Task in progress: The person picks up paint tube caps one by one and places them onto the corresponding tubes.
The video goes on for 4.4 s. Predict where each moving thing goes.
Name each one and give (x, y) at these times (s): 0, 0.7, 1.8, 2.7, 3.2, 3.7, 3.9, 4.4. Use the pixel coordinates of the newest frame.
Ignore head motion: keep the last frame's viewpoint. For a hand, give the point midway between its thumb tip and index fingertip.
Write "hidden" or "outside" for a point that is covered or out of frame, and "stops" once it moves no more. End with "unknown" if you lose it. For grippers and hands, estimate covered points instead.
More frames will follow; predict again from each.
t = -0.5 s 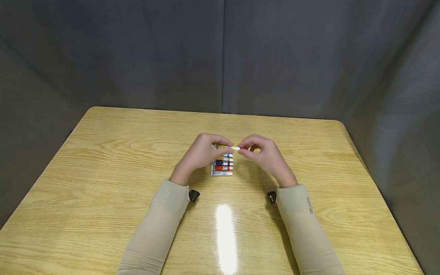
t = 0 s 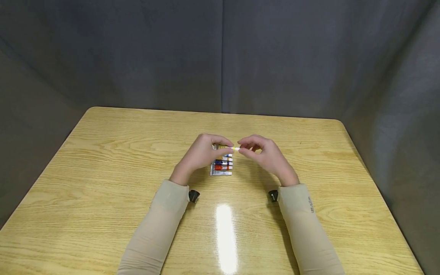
yellow paint tube: (222, 147) (222, 149) (222, 148) (222, 148) (225, 151) (227, 157) (227, 160) (228, 173)
small white tube cap: (237, 149) (238, 151) (238, 150) (238, 150) (239, 151) (239, 156) (238, 160) (237, 173)
left hand: (234, 149) (234, 150) (233, 149) (235, 150) (237, 152) (236, 158) (234, 162) (230, 173)
right hand: (239, 147) (239, 150) (238, 150) (238, 151) (239, 153) (240, 156) (239, 160) (243, 158)

